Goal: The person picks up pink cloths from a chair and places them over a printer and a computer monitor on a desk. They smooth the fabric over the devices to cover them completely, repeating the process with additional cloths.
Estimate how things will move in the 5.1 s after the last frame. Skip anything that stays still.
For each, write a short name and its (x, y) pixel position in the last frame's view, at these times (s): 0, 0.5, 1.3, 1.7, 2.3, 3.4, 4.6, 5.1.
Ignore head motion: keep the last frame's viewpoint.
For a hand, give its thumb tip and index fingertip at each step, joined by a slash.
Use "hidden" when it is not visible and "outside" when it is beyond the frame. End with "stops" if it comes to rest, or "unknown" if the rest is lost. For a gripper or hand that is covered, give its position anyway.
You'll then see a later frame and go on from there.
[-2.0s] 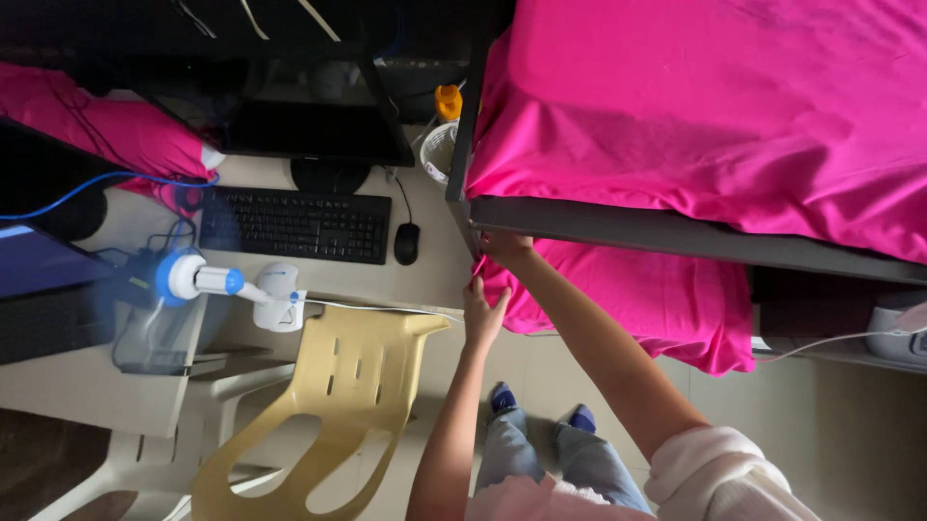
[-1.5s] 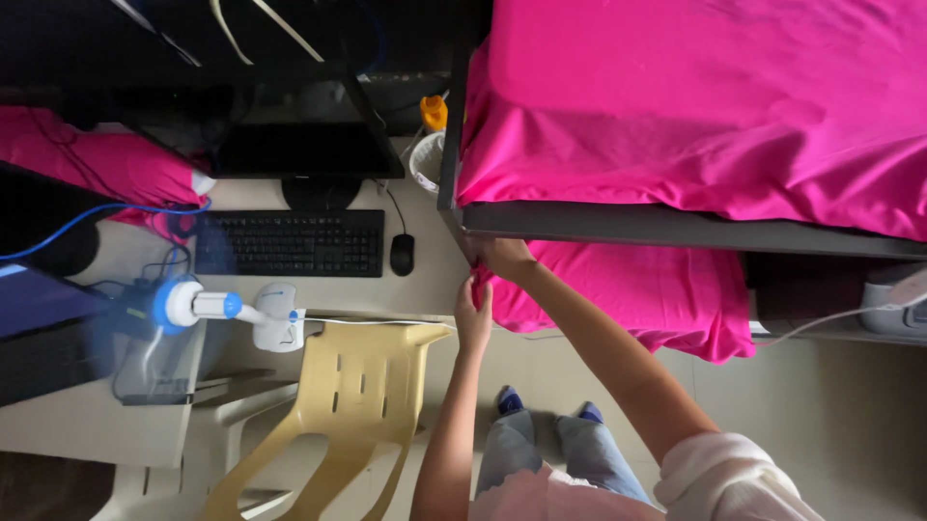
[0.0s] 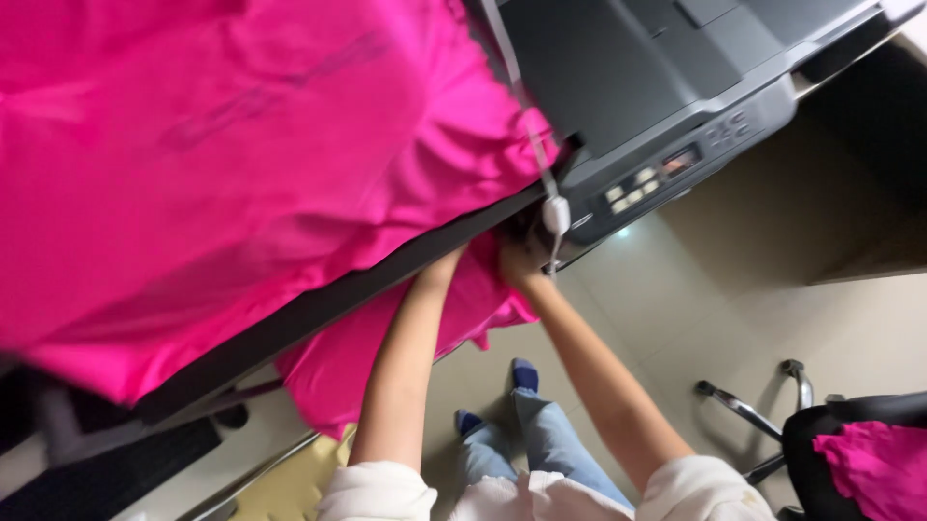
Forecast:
pink cloth: (406, 333) (418, 321) (401, 331) (389, 320) (380, 325) (393, 307) (413, 315) (414, 326)
white cable with inline switch: (556, 246) (556, 246) (567, 253) (566, 258) (557, 293) (477, 249) stops
left hand: (491, 209)/(485, 196) (504, 200)/(497, 179) (485, 229)/(480, 208) (507, 286)/(504, 273) (486, 281)/(490, 259) (364, 279)/(328, 271) (299, 304)/(292, 302) (303, 263)/(282, 261)
right hand: (507, 249)/(506, 227) (505, 268)/(499, 243) (511, 290)/(527, 271) (540, 307)/(543, 294) (549, 349)/(547, 349) (420, 205)/(411, 191) (421, 242)/(421, 242) (353, 236)/(355, 239)

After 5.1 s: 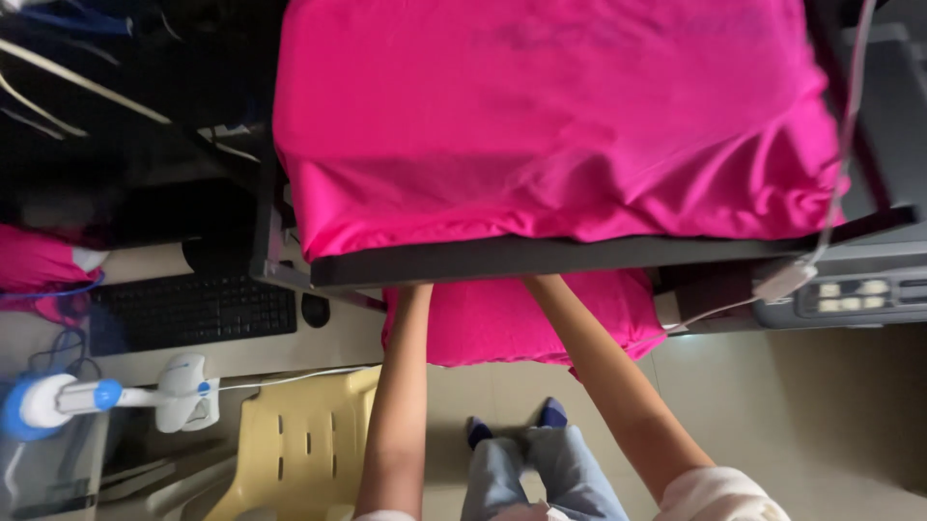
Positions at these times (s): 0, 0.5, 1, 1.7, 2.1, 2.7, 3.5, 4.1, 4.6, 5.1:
pink cloth: (507, 318) (525, 275) (516, 270) (535, 267) (541, 285) (550, 294) (533, 304) (539, 301) (546, 296) (539, 291)
left hand: (434, 210)/(420, 200) (436, 165)/(430, 160) (458, 236)/(446, 221) (464, 292)/(425, 273) (566, 260)/(557, 237) (552, 291)/(545, 275) (446, 335)/(417, 344) (460, 305)/(431, 320) (441, 321)/(438, 316) (418, 305)/(425, 309)
right hand: (504, 210)/(502, 213) (502, 162)/(502, 173) (537, 228)/(550, 201) (605, 257)/(631, 227) (583, 230)/(591, 213) (585, 326)/(585, 305) (592, 323)/(572, 332) (599, 288)/(581, 293) (609, 305)/(592, 305) (607, 311)/(599, 314)

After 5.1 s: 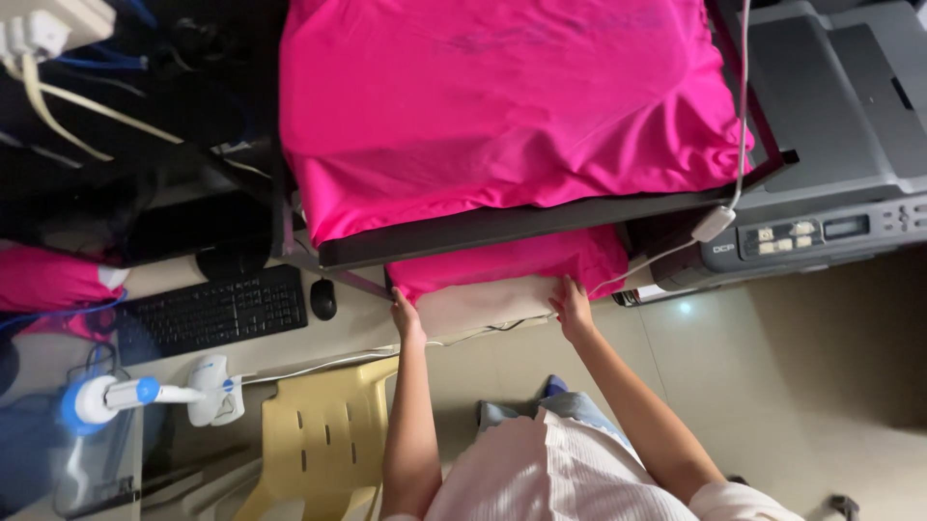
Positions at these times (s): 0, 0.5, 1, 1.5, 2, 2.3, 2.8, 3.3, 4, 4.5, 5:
pink cloth: (504, 263) (492, 225) (520, 216) (563, 214) (541, 240) (509, 259) (495, 273) (479, 266) (553, 275) (607, 247) (607, 247)
left hand: (394, 286)/(403, 292) (398, 271)/(381, 282) (454, 292)/(445, 289) (453, 268)/(429, 282) (442, 272)/(422, 276) (388, 289)/(384, 291) (387, 294)/(385, 291) (399, 285)/(401, 282) (554, 298)/(564, 296) (550, 283)/(552, 275) (553, 300)/(559, 291)
right hand: (568, 275)/(562, 279) (571, 260)/(574, 255) (582, 260)/(585, 255) (560, 242)/(578, 247) (563, 250)/(576, 249) (583, 260)/(588, 258) (520, 298)/(524, 287) (443, 317)/(435, 312) (585, 286)/(595, 275) (562, 291)/(581, 267) (564, 310)/(569, 285)

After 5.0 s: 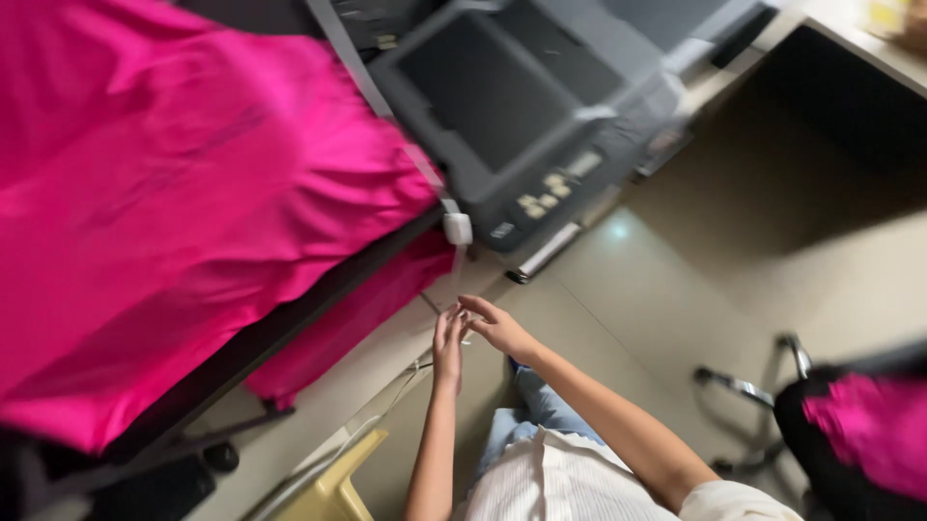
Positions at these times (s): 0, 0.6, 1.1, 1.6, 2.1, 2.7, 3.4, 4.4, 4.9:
pink cloth: (872, 427) (872, 427) (872, 427) (872, 427) outside outside outside (654, 328) (553, 428)
left hand: (457, 317)/(460, 303) (754, 309)/(758, 295) outside (899, 326)/(891, 321) (916, 340)/(910, 338) outside outside (578, 327)/(571, 309) (471, 499)/(425, 498)
right hand: (471, 320)/(462, 295) (791, 318)/(787, 297) outside (925, 354)/outside outside/(926, 348) outside outside (713, 281)/(706, 272) (531, 356)/(541, 343)

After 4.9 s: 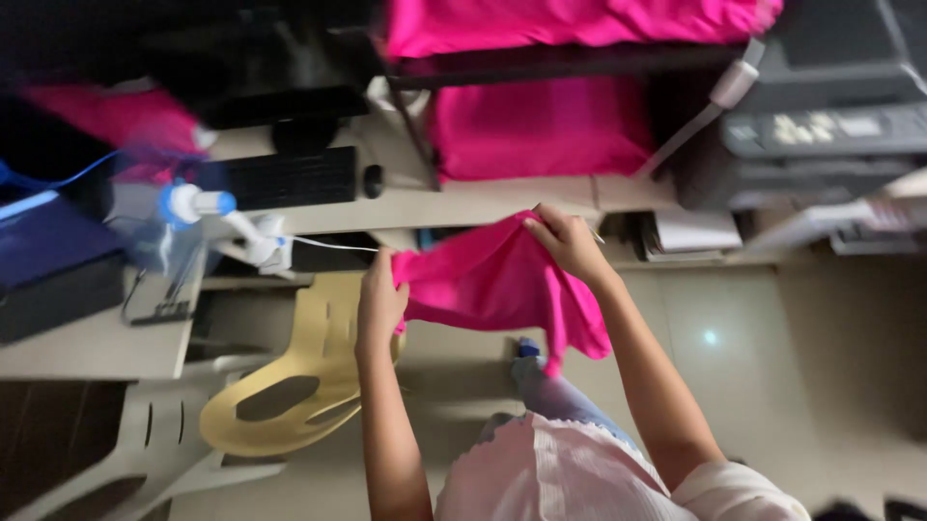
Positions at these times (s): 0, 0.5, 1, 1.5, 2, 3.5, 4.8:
pink cloth: (495, 284) (419, 219) (377, 177) (321, 160) (297, 103) (200, 7) (242, 47)
left hand: (406, 273)/(384, 239) (332, 222)/(319, 208) (366, 175)/(343, 151) (308, 144)/(289, 123) (235, 73)/(229, 64) outside outside/(241, 2)
right hand: (528, 220)/(543, 224) (429, 134)/(442, 136) (347, 119)/(354, 118) (296, 73)/(296, 62) (288, 26)/outside outside (288, 20)/outside

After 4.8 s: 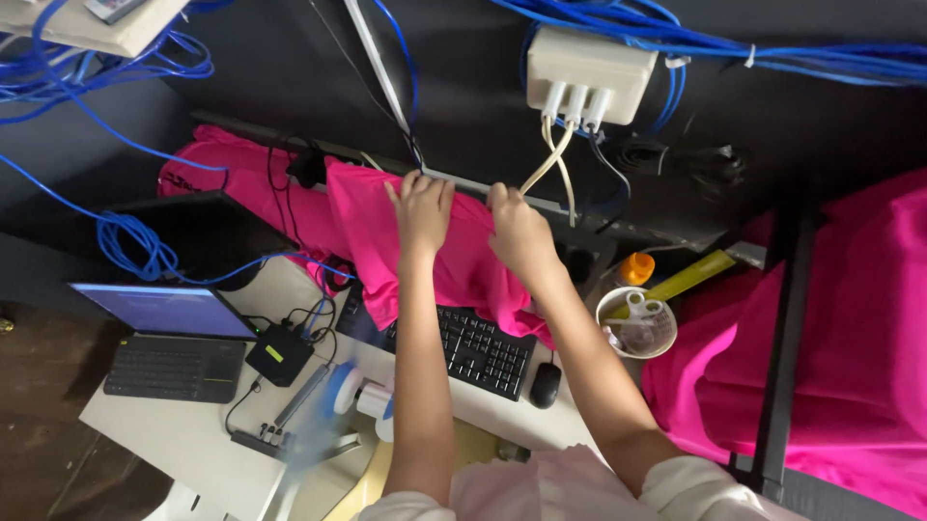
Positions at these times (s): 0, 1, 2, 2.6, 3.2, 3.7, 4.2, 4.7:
pink cloth: (442, 249) (488, 262) (482, 251) (491, 248) (452, 248) (462, 250) (460, 247) (469, 258)
left hand: (451, 185)/(448, 184) (439, 182)/(433, 190) (463, 192)/(458, 188) (490, 208)/(484, 188) (418, 198)/(412, 181) (345, 169)/(308, 161) (313, 160)/(307, 157) (343, 164)/(325, 150)
right hand: (498, 230)/(496, 205) (622, 220)/(623, 200) (592, 222)/(594, 217) (633, 196)/(633, 190) (545, 224)/(552, 225) (384, 195)/(381, 175) (395, 194)/(398, 189) (401, 202)/(401, 191)

